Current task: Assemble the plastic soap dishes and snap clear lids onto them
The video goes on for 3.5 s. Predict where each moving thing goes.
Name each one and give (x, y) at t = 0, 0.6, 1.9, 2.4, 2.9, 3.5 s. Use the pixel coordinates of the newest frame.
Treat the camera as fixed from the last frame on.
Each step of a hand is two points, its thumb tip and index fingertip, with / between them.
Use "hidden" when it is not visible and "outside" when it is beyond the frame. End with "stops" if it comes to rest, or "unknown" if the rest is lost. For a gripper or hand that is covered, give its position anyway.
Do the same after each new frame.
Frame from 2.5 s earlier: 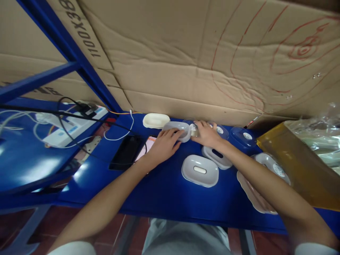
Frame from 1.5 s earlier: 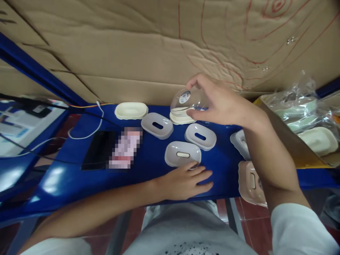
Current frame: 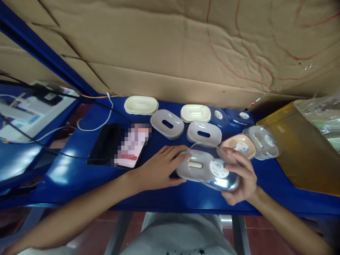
grey soap dish with cream base: (194, 166) (194, 165) (197, 163) (198, 163) (198, 163) (199, 173)
clear lid with sticker: (212, 168) (212, 159) (199, 160) (199, 160) (201, 160) (201, 171)
clear lid with sticker: (218, 117) (218, 117) (218, 117) (218, 117) (198, 111) (198, 111)
left hand: (184, 178)/(192, 157) (184, 179)/(189, 152) (188, 177)/(195, 153) (187, 176)/(194, 154) (189, 176)/(195, 154) (190, 190)/(199, 164)
right hand: (217, 189)/(224, 165) (219, 178)/(221, 155) (205, 182)/(204, 158) (206, 132)/(202, 118) (200, 120)/(193, 107) (200, 189)/(193, 159)

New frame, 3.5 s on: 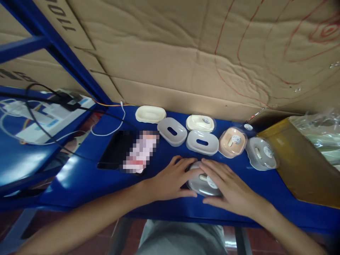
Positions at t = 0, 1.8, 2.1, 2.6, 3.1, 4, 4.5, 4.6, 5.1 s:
grey soap dish with cream base: (204, 181) (258, 192) stops
clear lid with sticker: (206, 179) (278, 190) stops
grey slotted soap dish insert: (172, 131) (172, 130) (174, 133) (179, 149) (181, 157) (186, 167) (187, 165) (186, 164) (182, 154)
cream soap dish base: (150, 114) (150, 114) (150, 114) (150, 114) (150, 115) (186, 127) (186, 123) (186, 118) (214, 204)
clear lid with sticker: (245, 129) (245, 124) (243, 124) (226, 131) (238, 125) stops
left hand: (195, 198)/(204, 171) (180, 151)/(185, 142) (181, 154)/(187, 148) (186, 167)/(195, 156) (175, 171)/(184, 151) (177, 179)/(190, 162) (180, 178)/(193, 159) (179, 177)/(192, 157) (180, 168)/(186, 147)
right hand: (205, 197)/(200, 166) (243, 132)/(243, 117) (240, 133)/(241, 114) (216, 139)/(212, 126) (164, 127)/(161, 123) (188, 140)/(193, 121) (190, 136)/(191, 114) (190, 133)/(191, 108) (223, 222)/(223, 192)

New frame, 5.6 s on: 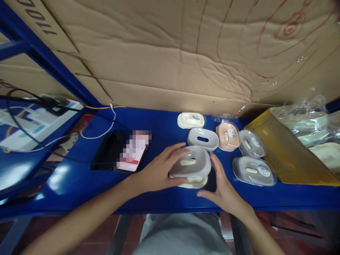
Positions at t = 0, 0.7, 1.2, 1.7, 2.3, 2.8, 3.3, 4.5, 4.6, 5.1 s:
grey soap dish with cream base: (254, 172) (254, 172) (237, 172) (189, 154) (160, 118) stops
clear lid with sticker: (257, 170) (257, 170) (237, 171) (188, 152) (161, 116) stops
grey slotted soap dish insert: (190, 163) (191, 172) (191, 173) (196, 204) (195, 191) (197, 192) (199, 206) (196, 176) stops
grey soap dish with clear lid: (252, 144) (252, 144) (252, 144) (252, 144) (252, 144) (248, 167) (182, 152) (172, 141) stops
left hand: (186, 181)/(190, 152) (184, 186)/(193, 169) (184, 186)/(194, 170) (188, 223)/(200, 197) (186, 210)/(197, 186) (188, 211)/(196, 191) (190, 225)/(198, 203) (183, 188)/(187, 179) (183, 188)/(187, 179) (183, 188)/(192, 174)
right hand: (198, 191)/(213, 156) (220, 186)/(221, 165) (239, 184)/(238, 162) (190, 168)/(183, 155) (192, 134)/(188, 122) (245, 180)/(242, 167) (190, 170)/(176, 169) (207, 191)/(211, 172) (206, 191)/(210, 172) (206, 188)/(208, 170)

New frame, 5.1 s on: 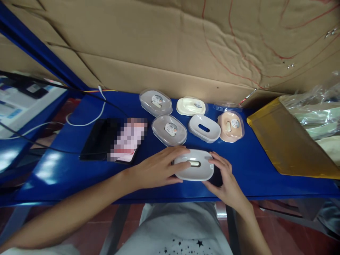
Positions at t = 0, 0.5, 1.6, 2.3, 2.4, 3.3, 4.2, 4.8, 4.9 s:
clear lid with sticker: (227, 108) (227, 108) (227, 108) (223, 108) (223, 108) (200, 162) stops
left hand: (181, 179)/(191, 165) (181, 178)/(185, 170) (185, 178)/(187, 171) (187, 181)/(195, 163) (188, 181)/(197, 165) (188, 180)/(195, 157) (187, 176)/(193, 164) (187, 176)/(193, 168) (187, 174)/(194, 169)
right hand: (205, 178)/(208, 161) (205, 179)/(204, 167) (210, 182)/(206, 167) (227, 113)/(227, 103) (226, 112)/(224, 103) (204, 181)/(207, 153) (206, 177)/(208, 154) (208, 177)/(202, 158) (207, 176)/(201, 157)

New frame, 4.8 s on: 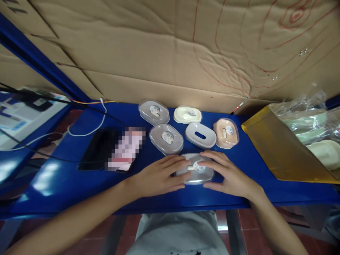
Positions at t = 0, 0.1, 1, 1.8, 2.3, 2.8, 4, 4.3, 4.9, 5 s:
grey slotted soap dish insert: (194, 170) (195, 170) (194, 169) (193, 167) (193, 167) (200, 152) stops
clear lid with sticker: (190, 113) (190, 113) (190, 113) (190, 113) (190, 113) (190, 113) (195, 116) (206, 115) (205, 118) (205, 118)
clear lid with sticker: (195, 167) (196, 167) (196, 167) (194, 165) (194, 165) (201, 150) stops
pink soap dish with clear lid: (226, 133) (226, 133) (226, 133) (227, 133) (233, 133) stops
left hand: (184, 184)/(190, 176) (184, 182)/(190, 177) (183, 180)/(189, 180) (179, 177)/(185, 171) (177, 169)/(184, 165) (174, 162)/(179, 159) (182, 127)/(184, 120) (184, 127)/(188, 110) (182, 128)/(180, 112) (181, 123)/(180, 103)
right hand: (205, 184)/(198, 165) (204, 183)/(197, 165) (205, 186)/(199, 173) (222, 135)/(224, 125) (206, 149)/(201, 142) (213, 145)/(205, 141) (197, 122)/(196, 113) (204, 120)/(202, 114) (207, 139)/(196, 126) (207, 152)/(190, 134)

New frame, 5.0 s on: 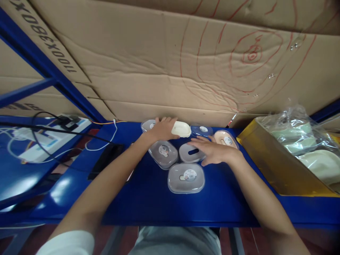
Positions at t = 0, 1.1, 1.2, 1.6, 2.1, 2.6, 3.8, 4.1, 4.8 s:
grey slotted soap dish insert: (193, 152) (205, 202) (202, 199) (189, 197) stops
cream soap dish base: (181, 129) (180, 197) (178, 198) hidden hidden hidden hidden hidden hidden
clear lid with sticker: (201, 131) (201, 131) (201, 131) (201, 131) (201, 131) (200, 133) (193, 194) stops
left hand: (178, 137)/(177, 120) (182, 213)/(183, 183) (180, 214)/(180, 181) (175, 215)/(177, 183) (174, 207)/(180, 192) (179, 211)/(186, 189) (179, 210)/(180, 182) (178, 211)/(182, 186) (178, 213)/(181, 186)
right hand: (202, 164)/(186, 147) (207, 224)/(210, 192) (204, 221)/(204, 190) (191, 220)/(189, 189) (197, 216)/(190, 197) (203, 141)/(201, 127) (202, 214)/(199, 192) (197, 212)/(192, 192) (196, 215)/(188, 197)

